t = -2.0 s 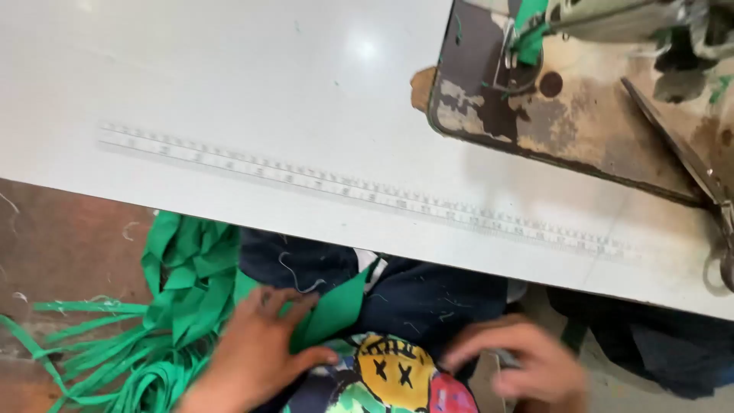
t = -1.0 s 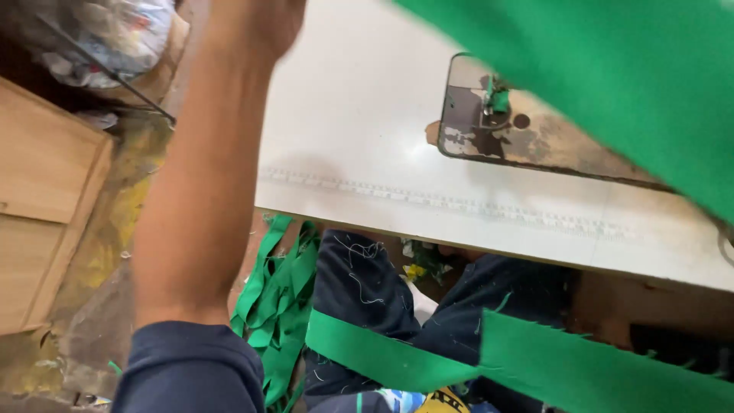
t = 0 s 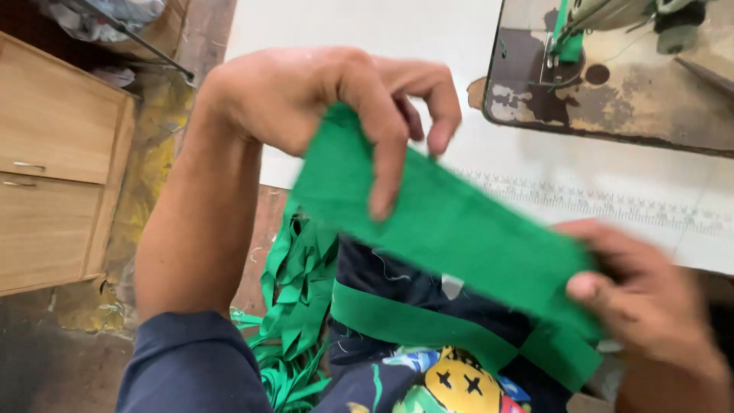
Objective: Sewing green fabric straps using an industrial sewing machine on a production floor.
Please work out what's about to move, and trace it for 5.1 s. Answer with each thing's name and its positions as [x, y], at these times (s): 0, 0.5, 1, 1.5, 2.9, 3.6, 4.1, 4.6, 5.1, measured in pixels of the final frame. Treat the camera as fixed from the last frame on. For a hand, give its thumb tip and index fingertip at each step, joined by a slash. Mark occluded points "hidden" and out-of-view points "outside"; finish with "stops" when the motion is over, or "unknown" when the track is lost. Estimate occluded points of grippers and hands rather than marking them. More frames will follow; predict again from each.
long green fabric strip: [470, 235] [574, 162] [552, 196] [546, 190] [534, 188] [471, 232] [504, 246] [509, 248] [506, 237]
left hand: [375, 200]/[378, 211] [482, 151]/[515, 107] [488, 191]/[482, 171] [493, 169]/[472, 151] [498, 205]/[479, 171] [480, 206]/[480, 165] [510, 220]/[512, 166] [517, 230]/[500, 185] [521, 230]/[515, 171]
right hand: [577, 283]/[550, 242] [503, 243]/[551, 183] [559, 244]/[557, 225] [571, 231]/[557, 209] [568, 236]/[523, 214] [490, 270]/[477, 262] [507, 271]/[521, 268] [522, 211]/[528, 174] [507, 202]/[518, 146]

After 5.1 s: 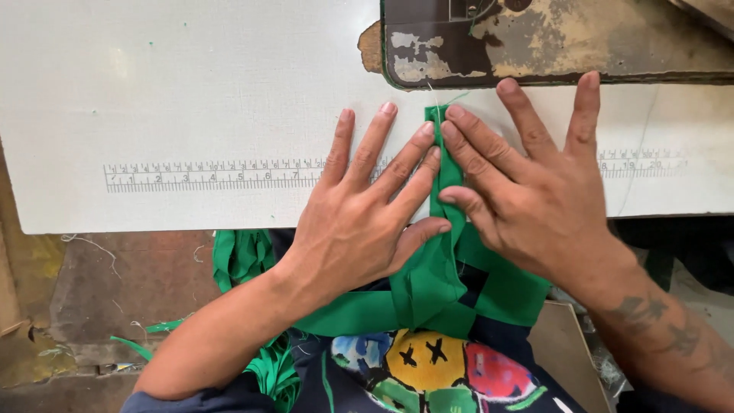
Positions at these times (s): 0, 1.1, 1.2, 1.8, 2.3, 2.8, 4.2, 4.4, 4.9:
long green fabric strip: [442, 241] [452, 255] [450, 254] [445, 234] [445, 227] [444, 225] [462, 189] [467, 159] [468, 157]
left hand: [458, 225]/[439, 153] [446, 232]/[423, 174] [446, 227]/[434, 163] [441, 222]/[435, 151] [428, 184]/[426, 158] [421, 169]/[430, 154] [442, 177]/[460, 108] [445, 121]/[464, 56] [451, 100]/[465, 38]
right hand: [436, 198]/[437, 122] [441, 331]/[461, 342] [439, 331]/[437, 324] [437, 201]/[440, 130] [441, 181]/[428, 123] [442, 178]/[432, 114] [454, 144]/[455, 55] [470, 85]/[458, 10] [475, 70]/outside

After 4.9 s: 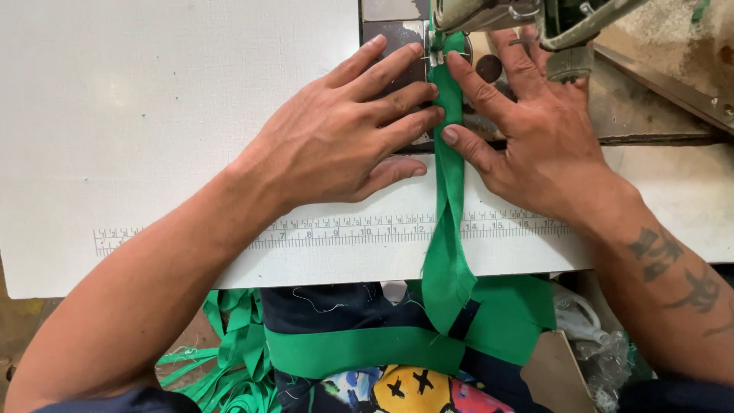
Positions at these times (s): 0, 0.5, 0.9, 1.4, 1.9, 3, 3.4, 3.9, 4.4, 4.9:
long green fabric strip: [448, 218] [442, 242] [452, 277] [452, 262] [447, 287] [451, 242] [449, 199] [447, 189] [451, 267] [453, 252]
left hand: [429, 169]/[440, 112] [425, 165]/[435, 113] [440, 331]/[436, 299] [449, 343]/[440, 338] [419, 277]/[445, 240] [427, 291]/[442, 255] [427, 232]/[443, 196] [424, 180]/[436, 149] [431, 317]/[425, 298] [439, 323]/[438, 312]
right hand: [452, 134]/[450, 60] [467, 164]/[485, 95] [452, 311]/[484, 270] [458, 315]/[437, 277] outside [443, 267]/[437, 215] [447, 214]/[438, 154] [451, 165]/[437, 105] [453, 316]/[459, 302] [468, 318]/[434, 266]

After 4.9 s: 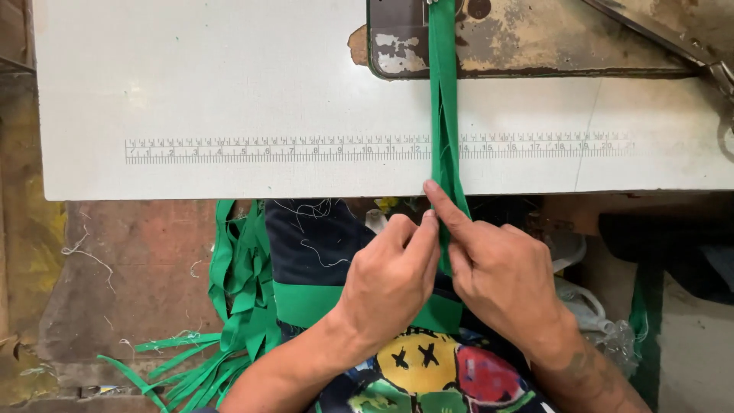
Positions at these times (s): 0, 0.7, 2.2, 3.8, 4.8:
long green fabric strip: [447, 166] [442, 163] [443, 139] hidden [443, 162]
left hand: [432, 227]/[432, 219] [427, 193]/[441, 145] [422, 210]/[437, 157] [342, 166]/[409, 151] [426, 220]/[403, 195]
right hand: [462, 238]/[430, 185] [424, 280]/[413, 252] [432, 185]/[427, 113] unknown

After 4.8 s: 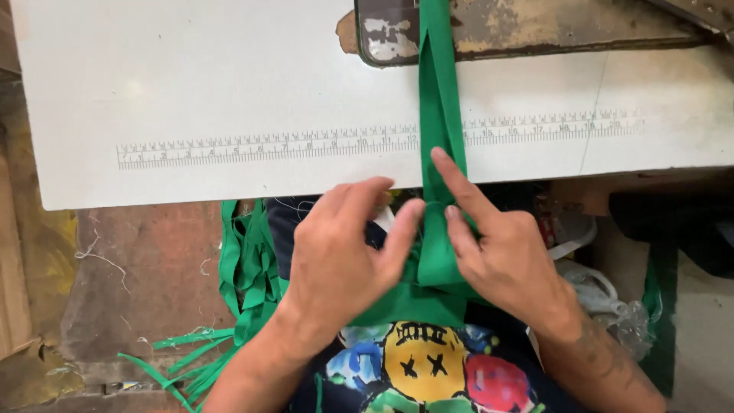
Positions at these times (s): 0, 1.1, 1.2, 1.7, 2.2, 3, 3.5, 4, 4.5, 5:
long green fabric strip: [442, 155] [440, 144] [438, 143] [439, 130] [440, 125] [439, 105] [438, 166] [445, 155] [450, 150] [442, 152]
left hand: [425, 216]/[401, 191] [420, 155]/[440, 114] [421, 163]/[438, 116] [416, 161]/[432, 115] [417, 176]/[439, 123] [410, 87]/[432, 45] [416, 227]/[408, 204] [435, 228]/[433, 215] [421, 172]/[437, 137] [428, 196]/[438, 143]
right hand: [454, 218]/[442, 159] [438, 250]/[427, 200] [434, 270]/[429, 231] [435, 142]/[430, 64] [427, 161]/[428, 70] [439, 80]/outside [445, 200]/[469, 148] [459, 217]/[430, 174] [456, 221]/[432, 171] [436, 287]/[413, 250]

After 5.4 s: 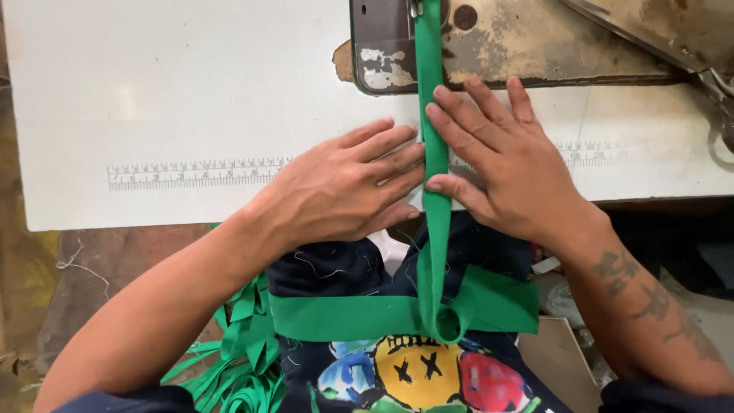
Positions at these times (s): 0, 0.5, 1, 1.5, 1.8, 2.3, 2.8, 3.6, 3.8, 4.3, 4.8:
long green fabric strip: [436, 172] [439, 167] [435, 134] [433, 129] [427, 155] [499, 194] [437, 193] [437, 185] [438, 166] [435, 154] [434, 136]
left hand: [422, 214]/[427, 168] [421, 221]/[432, 167] [410, 181]/[427, 134] [407, 119]/[424, 78] [414, 116]/[410, 83] [348, 208]/[385, 209] [426, 231]/[424, 217] [419, 209]/[439, 156] [421, 208]/[436, 158] [408, 204]/[427, 153] [405, 209]/[431, 144]
right hand: [432, 183]/[428, 111] [427, 189]/[425, 114] [424, 162]/[420, 83] [430, 107]/[422, 32] [416, 209]/[454, 164] [462, 190]/[449, 165] [454, 239]/[453, 194] [438, 283]/[438, 239] [442, 166]/[450, 90] [426, 181]/[432, 97] [429, 180]/[435, 93]

